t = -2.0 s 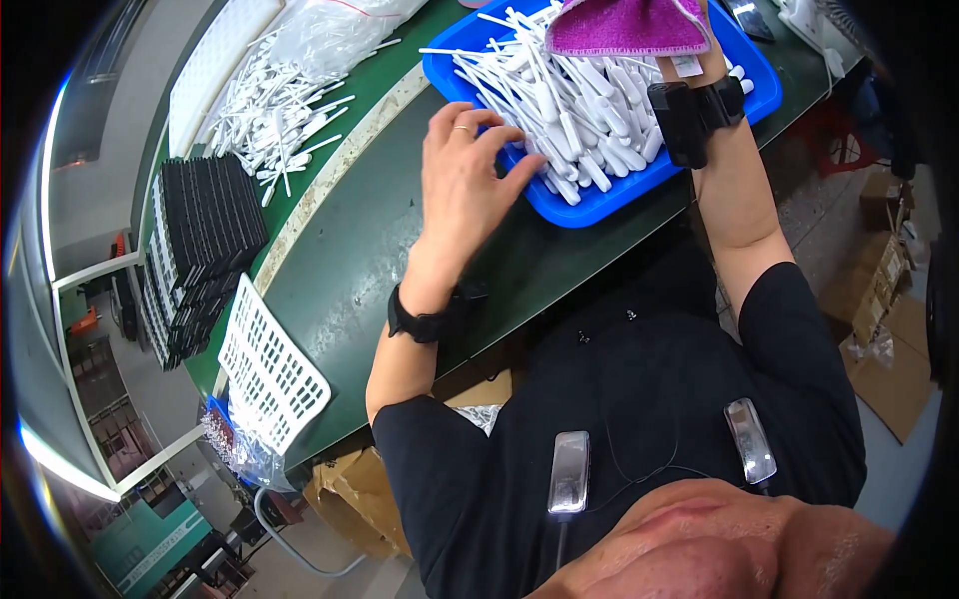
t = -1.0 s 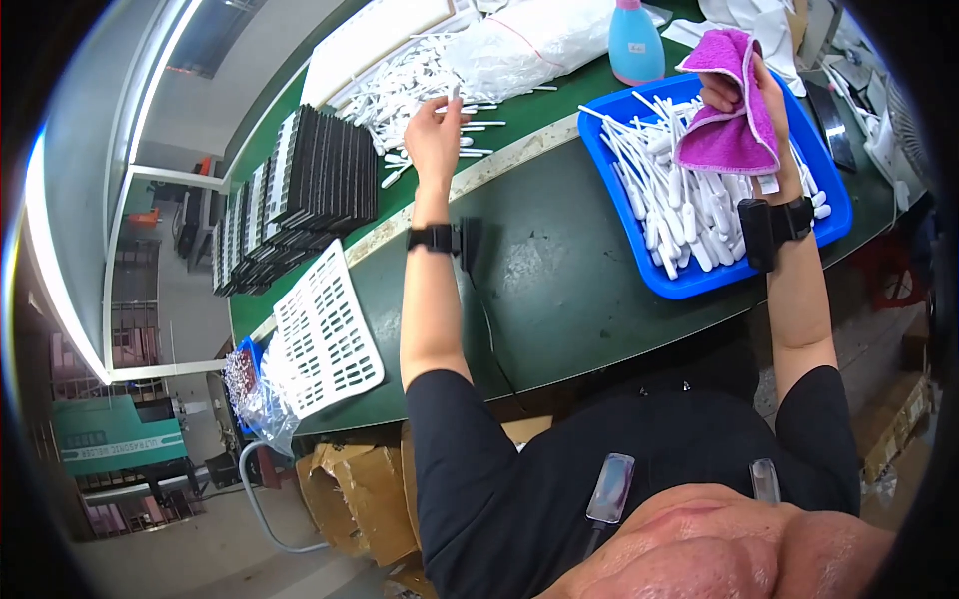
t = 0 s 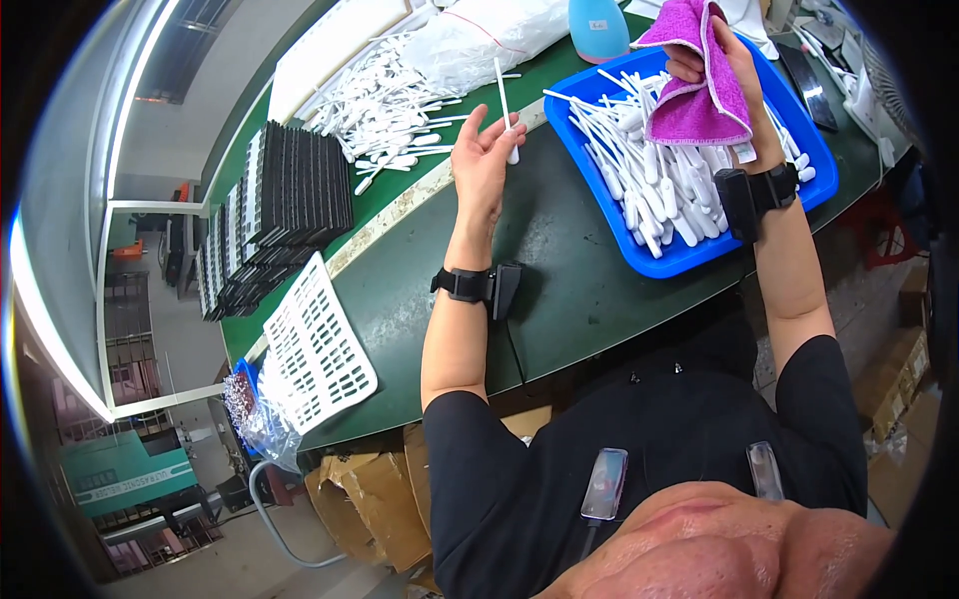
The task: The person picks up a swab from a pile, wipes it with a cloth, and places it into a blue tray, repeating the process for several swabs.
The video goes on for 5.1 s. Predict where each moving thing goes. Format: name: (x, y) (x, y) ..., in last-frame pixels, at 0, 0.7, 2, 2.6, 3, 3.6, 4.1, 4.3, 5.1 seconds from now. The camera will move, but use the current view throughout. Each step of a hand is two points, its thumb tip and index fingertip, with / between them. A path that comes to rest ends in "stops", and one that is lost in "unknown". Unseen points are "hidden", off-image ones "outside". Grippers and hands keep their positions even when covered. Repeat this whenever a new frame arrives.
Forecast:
purple cloth: (698, 81) (648, 95) (686, 68) (616, 86) (667, 72) (611, 101) (604, 145) (699, 73) (674, 73)
white plastic swab: (506, 112) (569, 119) (577, 99) (599, 124) (674, 143) (563, 87) (519, 103) (541, 130) hidden
left hand: (514, 134)/(483, 107) (576, 148)/(554, 96) (579, 139)/(595, 135) (616, 131)/(628, 138) (680, 167)/(686, 176) (570, 99)/(585, 109) (449, 79)/(483, 82) (486, 74)/(510, 87) (422, 141)/(421, 134)
right hand: (702, 19)/(695, 46) (645, 49)/(623, 55) (695, 26)/(659, 27) (655, 43)/(621, 52) (697, 26)/(667, 23) (610, 84)/(583, 82) (595, 130)/(571, 132) (729, 57)/(681, 63) (706, 34)/(675, 27)

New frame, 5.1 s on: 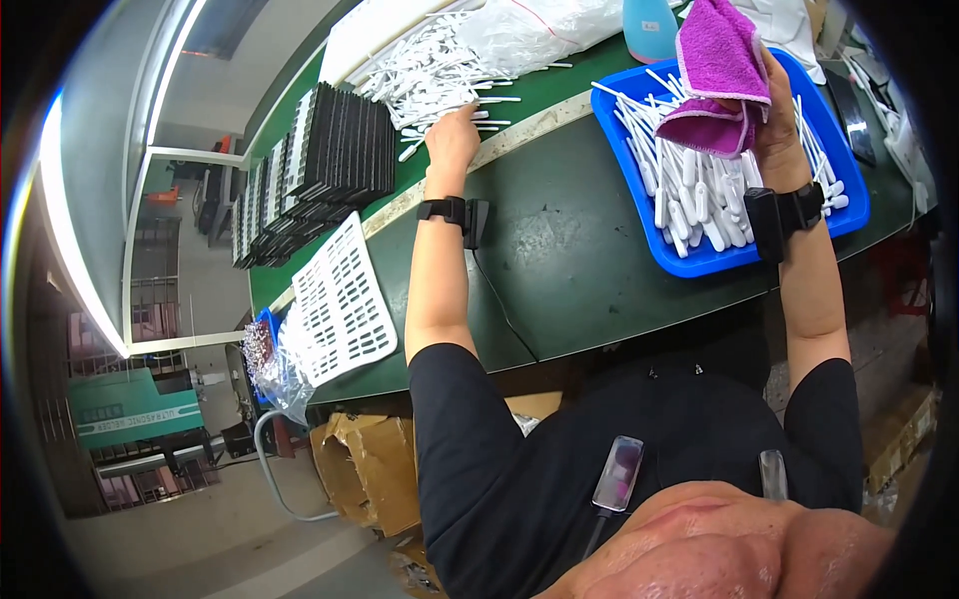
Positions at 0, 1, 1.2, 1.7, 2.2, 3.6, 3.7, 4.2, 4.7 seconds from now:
purple cloth: (719, 82) (661, 90) (662, 91) (665, 88) (758, 25) (689, 104) (691, 105) (686, 102) (669, 152)
white plastic swab: (477, 120) (612, 68) (618, 70) (636, 72) (715, 12) hidden hidden hidden hidden
white plastic swab: hidden hidden hidden hidden hidden (439, 133) (448, 125) (544, 140) (566, 73)
left hand: (469, 117)/(470, 110) (608, 102)/(617, 90) (616, 107)/(625, 96) (625, 116)/(631, 103) (600, 103)/(609, 94) (429, 135)/(432, 131) (438, 124)/(440, 122) (542, 130)/(540, 130) (574, 67)/(576, 71)
right hand: (753, 49)/(724, 39) (677, 55)/(649, 56) (670, 62)/(642, 62) (672, 58)/(647, 59) outside (692, 54)/(674, 60) (694, 52)/(675, 56) (691, 50)/(671, 53) (643, 118)/(628, 113)

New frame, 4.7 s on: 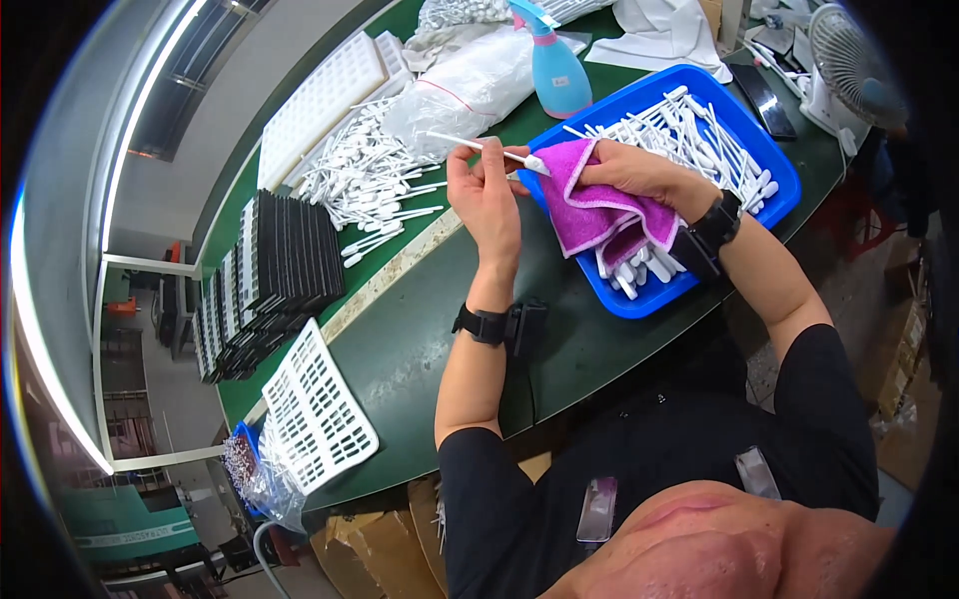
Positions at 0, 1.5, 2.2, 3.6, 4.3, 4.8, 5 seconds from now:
purple cloth: (599, 202) (610, 152) (569, 216) (622, 205) (605, 174) (609, 151) (611, 152)
white plastic swab: (489, 150) (622, 212) (506, 166) hidden hidden hidden hidden
white plastic swab: hidden hidden hidden (369, 240) (446, 174) (500, 147) (511, 146)
left hand: (495, 143)/(498, 146) (620, 202)/(632, 215) (488, 150)/(508, 155) (355, 247)/(356, 247) (427, 173)/(439, 165) (505, 167)/(517, 152) (515, 169)/(525, 152)
right hand: (568, 176)/(553, 174) (614, 97)/(608, 106) (549, 189)/(535, 199) (605, 169)/(576, 158) (597, 139)/(570, 131) (605, 110)/(581, 116) (609, 108)/(585, 114)

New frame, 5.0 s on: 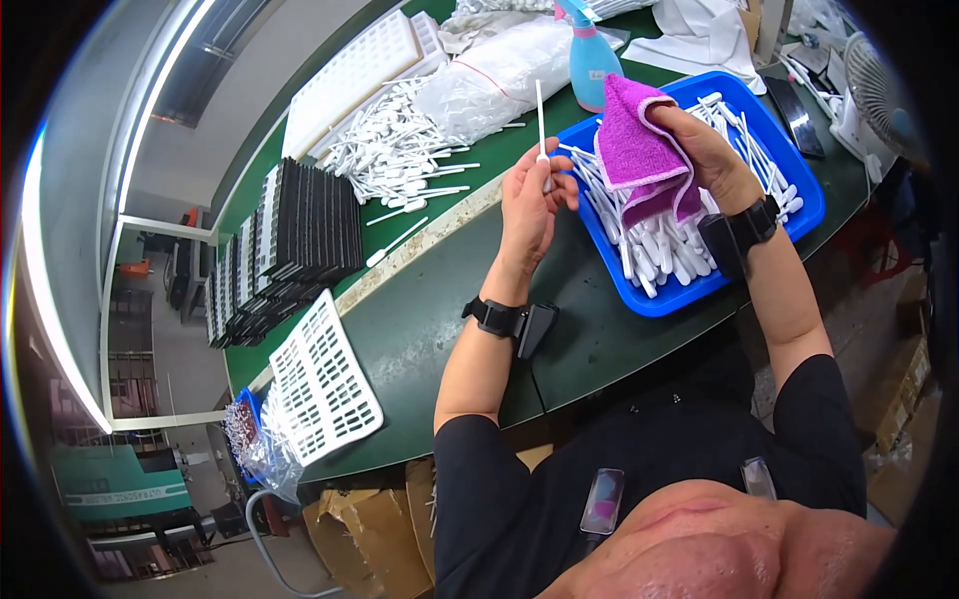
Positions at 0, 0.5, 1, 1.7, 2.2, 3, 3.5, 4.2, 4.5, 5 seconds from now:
purple cloth: (641, 150) (639, 147) (622, 147) (616, 156) (611, 161) (710, 109) (683, 123) (671, 118) stops
white plastic swab: (542, 135) (541, 128) (615, 183) (564, 147) (541, 147) hidden hidden hidden hidden hidden
white plastic swab: (397, 241) (397, 241) (397, 241) (397, 241) (397, 241) (397, 241) (379, 225) (499, 145) (521, 145) (529, 146)
left hand: (545, 157)/(556, 142) (548, 158)/(562, 143) (629, 173)/(640, 191) (591, 180)/(591, 195) (524, 147)/(545, 160) (536, 187)/(533, 184) (381, 242)/(376, 239) (524, 159)/(528, 162) (541, 160)/(541, 167) (549, 163)/(550, 167)
right hand: (643, 106)/(618, 110) (640, 101)/(617, 105) (638, 107)/(613, 114) (611, 143)/(589, 125) (603, 164)/(586, 159) (721, 61)/(708, 66) (686, 61)/(677, 81) (686, 65)/(671, 75) stops

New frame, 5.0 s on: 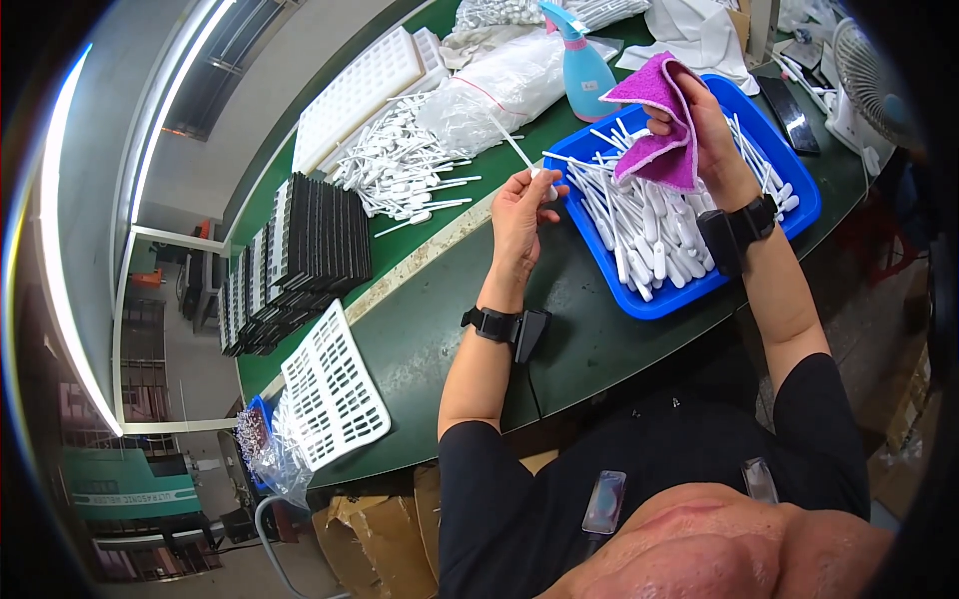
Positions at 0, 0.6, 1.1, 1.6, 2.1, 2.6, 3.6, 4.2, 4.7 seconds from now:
purple cloth: (659, 120) (633, 151) (626, 176) (625, 161) (627, 154) (715, 19) (636, 153) (633, 148) (636, 145)
white plastic swab: (524, 157) (548, 158) (576, 163) (599, 168) (610, 165) hidden hidden hidden hidden
white plastic swab: (405, 223) (405, 223) (405, 223) (405, 223) (405, 223) (405, 223) (414, 221) (454, 185) (468, 160)
left hand: (545, 173)/(547, 177) (560, 180)/(574, 189) (577, 193)/(602, 199) (603, 198)/(630, 193) (612, 207)/(631, 197) (593, 190)/(609, 191) (419, 223)/(418, 215) (443, 173)/(433, 163) (482, 179)/(478, 158)
right hand: (672, 71)/(656, 78) (619, 110)/(599, 117) (603, 133)/(584, 141) (609, 126)/(593, 131) (614, 114)/(602, 124) outside (633, 103)/(617, 117) (633, 96)/(617, 111) (639, 96)/(620, 108)

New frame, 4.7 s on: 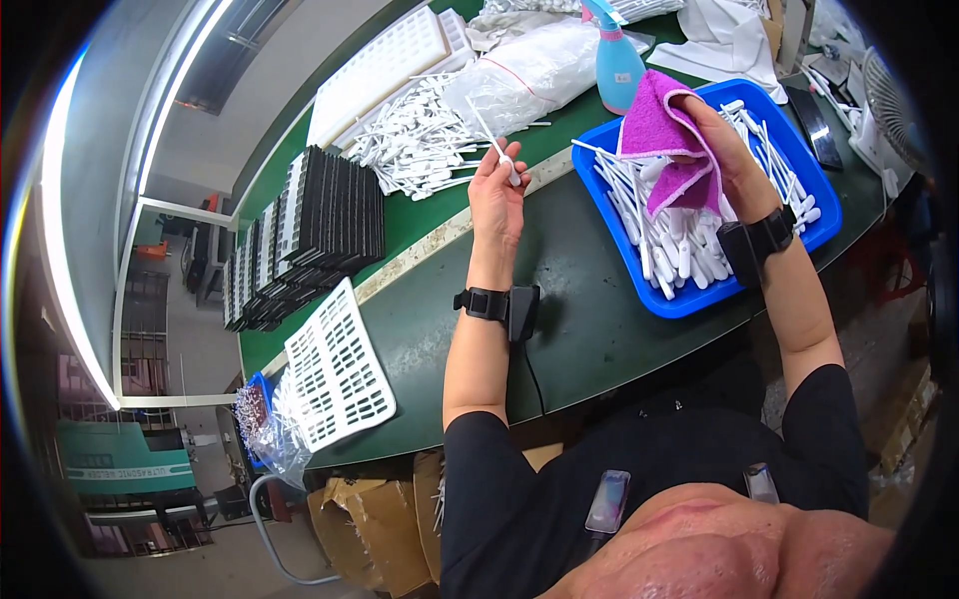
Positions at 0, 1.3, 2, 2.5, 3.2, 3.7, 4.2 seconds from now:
purple cloth: (668, 142) (667, 140) (618, 166) (620, 163) (637, 167) (634, 204) (640, 223)
white plastic swab: (494, 142) (693, 196) (607, 109) (609, 105) (615, 105) (538, 161) (573, 172)
left hand: (508, 163)/(504, 142) (681, 225)/(692, 240) (632, 193)/(654, 209) (628, 188)/(644, 201) (636, 219)/(631, 235) (483, 137)/(521, 150) (509, 149)/(547, 162)
right hand: (675, 94)/(654, 103) (681, 98)/(654, 105) (628, 177)/(607, 186) (622, 166)/(599, 158) (630, 149)/(607, 141) (614, 192)/(595, 191) (617, 167)/(596, 172)

